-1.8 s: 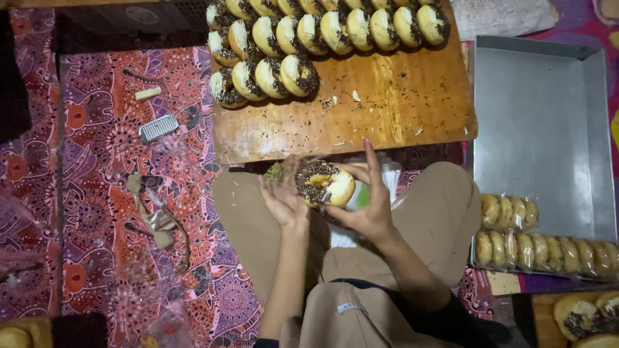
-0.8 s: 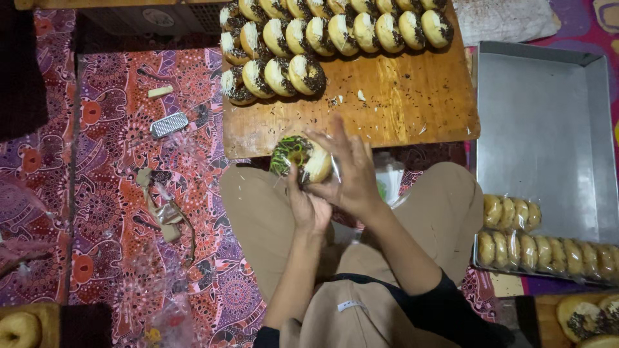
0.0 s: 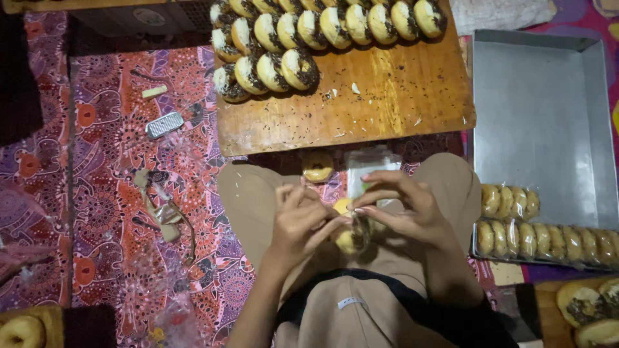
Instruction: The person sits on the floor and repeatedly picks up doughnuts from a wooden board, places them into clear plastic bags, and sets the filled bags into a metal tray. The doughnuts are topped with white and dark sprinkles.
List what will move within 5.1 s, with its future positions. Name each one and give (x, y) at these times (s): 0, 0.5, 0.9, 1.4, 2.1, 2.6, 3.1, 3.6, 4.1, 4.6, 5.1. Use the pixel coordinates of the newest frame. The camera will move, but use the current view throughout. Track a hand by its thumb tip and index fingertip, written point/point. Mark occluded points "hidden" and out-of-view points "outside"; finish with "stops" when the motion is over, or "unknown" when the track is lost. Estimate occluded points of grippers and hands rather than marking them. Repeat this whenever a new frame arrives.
sprinkled doughnut: (350, 228) (318, 198) (292, 212) (279, 199) (316, 167) stops
sprinkled doughnut: (299, 71) (299, 71) (299, 71) (299, 71) (299, 71) (299, 71) (305, 73) (301, 77) (301, 77) (300, 123) (312, 178)
clear plastic bag with green logo: (350, 226) (320, 201) (293, 216) (280, 200) (316, 168) stops
clear plastic bag with green logo: hidden hidden hidden hidden (366, 187) (358, 156) (227, 177) (232, 196) (224, 218) (235, 191) (271, 173)
left hand: (342, 222)/(334, 215) (317, 228)/(316, 208) (258, 183)/(260, 185) (261, 210)/(260, 213) (336, 180)/(329, 167) (386, 188)/(390, 163) (202, 173)/(211, 167) (205, 189)/(215, 183) (194, 212)/(206, 201) (204, 193)/(219, 179) (241, 178)/(254, 162)
right hand: (360, 209)/(362, 176) (342, 217)/(339, 206) (340, 210)/(327, 174) (302, 209)/(303, 210) (375, 183)/(373, 181) (349, 175)/(341, 147) (298, 90)/(321, 80) (304, 111)/(336, 62) (332, 125)/(333, 82) (284, 136)/(319, 112) (311, 198)/(322, 164)

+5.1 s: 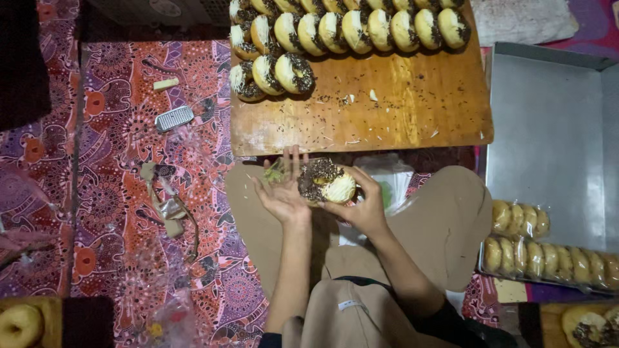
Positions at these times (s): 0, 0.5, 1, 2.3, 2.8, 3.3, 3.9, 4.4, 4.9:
sprinkled doughnut: (326, 183) (315, 180) (305, 176) (322, 210) (307, 222) (305, 233) (298, 241) (293, 205) (278, 187)
clear plastic bag with green logo: (283, 175) (306, 177) (303, 177) (321, 211) (307, 219) (306, 236) (300, 245) (294, 207) (279, 187)
left hand: (253, 178)/(267, 162) (284, 178)/(285, 150) (297, 189)/(307, 149) (313, 222)/(310, 220) (289, 204)/(286, 200) (271, 201)/(271, 204) (264, 207)/(266, 208) (269, 171)/(271, 177) (250, 171)/(250, 175)
right hand: (325, 204)/(338, 171) (316, 204)/(328, 161) (333, 204)/(333, 168) (402, 180)/(406, 163) (326, 196)/(322, 188) (366, 202)/(360, 189) (395, 169)/(391, 159) (317, 159)/(314, 166) (297, 162)/(297, 165)

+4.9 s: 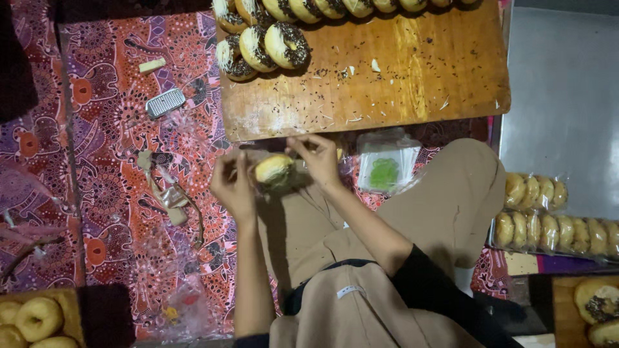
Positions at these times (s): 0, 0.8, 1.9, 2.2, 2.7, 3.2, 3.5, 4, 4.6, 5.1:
sprinkled doughnut: (275, 171) (328, 152) (322, 153) stops
sprinkled doughnut: (286, 45) (286, 45) (289, 45) (297, 67) (322, 94) (300, 169) (278, 154) (334, 241) (310, 219) (279, 187)
clear plastic bag with green logo: (276, 171) (330, 153) (323, 155) stops
clear plastic bag with green logo: hidden (381, 171) (219, 174) (217, 183) (241, 164) (274, 164) (276, 148) (334, 230) (308, 213) (281, 184)
left hand: (242, 157)/(244, 161) (311, 157)/(302, 149) (189, 162)/(199, 154) (190, 181)/(201, 170) (207, 168)/(228, 149) (248, 164)/(259, 135) (265, 156)/(278, 131) (314, 197)/(321, 195) (301, 231)/(303, 223) (243, 168)/(246, 170)
right hand: (294, 143)/(293, 147) (392, 156)/(392, 154) (286, 73)/(316, 61) (292, 95)/(304, 44) (309, 116)/(346, 85) (304, 189)/(315, 144) (307, 180)/(304, 142) (337, 211)/(324, 200) (360, 200)/(349, 185) (302, 157)/(314, 165)

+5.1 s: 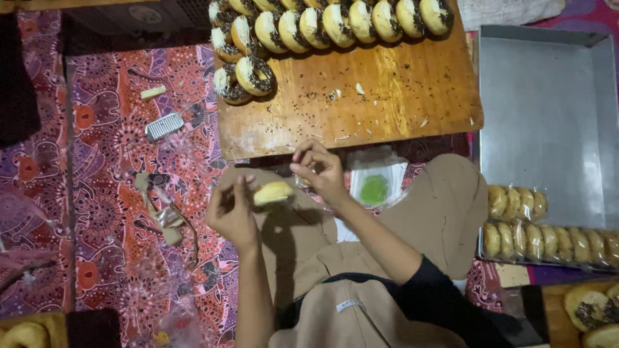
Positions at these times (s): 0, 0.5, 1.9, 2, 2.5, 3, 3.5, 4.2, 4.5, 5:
sprinkled doughnut: (273, 194) (269, 232) hidden hidden hidden hidden hidden hidden hidden hidden
clear plastic bag with green logo: (275, 194) (271, 234) hidden hidden hidden hidden hidden hidden hidden hidden
stack of bagged doughnuts: hidden hidden (312, 196) (296, 215) (284, 254) (555, 200) (559, 205) (592, 206) (566, 204) (566, 204)
left hand: (240, 180)/(242, 182) (232, 208)/(232, 210) (318, 202)/(297, 177) (312, 240)/(270, 195) (302, 292)/(304, 253) (432, 224)/(411, 176) (324, 209)/(333, 197) (309, 214)/(322, 208) (322, 217)/(331, 212) (343, 195)/(331, 179)
right hand: (294, 170)/(305, 176) (268, 196)/(278, 202) (312, 213)/(334, 169) (307, 250)/(323, 184) (308, 279)/(285, 233) (548, 210)/(606, 190) (538, 194)/(578, 192) outside (382, 186)/(380, 178) (373, 182)/(367, 176)

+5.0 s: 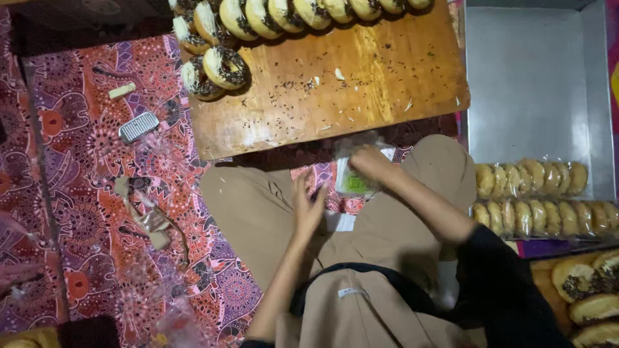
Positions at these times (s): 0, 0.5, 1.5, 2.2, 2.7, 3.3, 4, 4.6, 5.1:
sprinkled doughnut: (225, 68) (225, 68) (225, 68) (257, 179) (276, 177) (292, 197) (257, 189) (299, 160) (292, 159)
clear plastic bag with green logo: (358, 176) (334, 133) (208, 187) (239, 179) (276, 182) (291, 200) (256, 190) (299, 161) (293, 160)
clear plastic bag with green logo: hidden hidden hidden hidden hidden hidden hidden (357, 176) (344, 148)
left hand: (326, 183)/(312, 167) (335, 170)/(308, 148) (179, 195)/(196, 176) (215, 191)/(220, 146) (246, 194)/(241, 178) (284, 223)/(277, 220) (224, 172)/(228, 175) (288, 157)/(282, 156) (367, 181)/(376, 176)
right hand: (358, 166)/(351, 160) (328, 159)/(336, 127) (295, 126)/(319, 80) (262, 200)/(270, 159) (281, 188)/(277, 179) (307, 226)/(299, 218) (272, 151)/(274, 158) (363, 161)/(370, 156) (362, 172)/(354, 153)

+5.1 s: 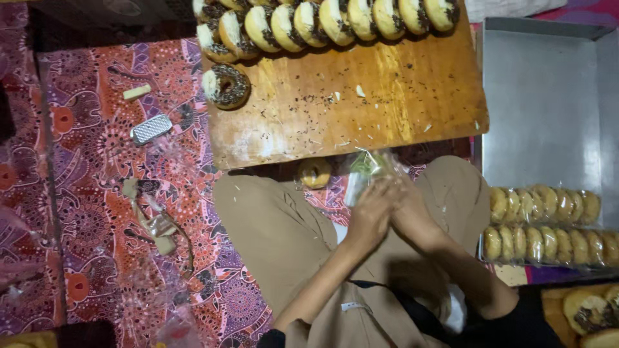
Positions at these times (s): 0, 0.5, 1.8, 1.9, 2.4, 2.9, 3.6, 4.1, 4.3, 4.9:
sprinkled doughnut: (226, 87) (226, 87) (291, 166) (289, 201) (284, 171) (300, 184) (315, 259) (326, 243) (309, 238) (317, 268)
clear plastic bag with green logo: (368, 168) (191, 199) (222, 182) (239, 183) (278, 166) (298, 184) (315, 256) (325, 241) (311, 236) (319, 268)
left hand: (391, 204)/(400, 199) (156, 200)/(170, 188) (195, 194)/(207, 168) (211, 193)/(222, 162) (268, 178)/(290, 147) (306, 193)/(322, 173) (297, 238)/(311, 224) (322, 270)/(314, 268) (316, 264)/(313, 252) (289, 252)/(292, 247)
right hand: (384, 193)/(378, 174) (233, 207)/(225, 202) (289, 189)/(309, 145) (290, 221)/(306, 178) (280, 200)/(296, 149) (324, 191)/(331, 182) (327, 249)/(312, 230) (329, 266)/(325, 249) (329, 263)/(330, 247) (333, 243)/(326, 220)

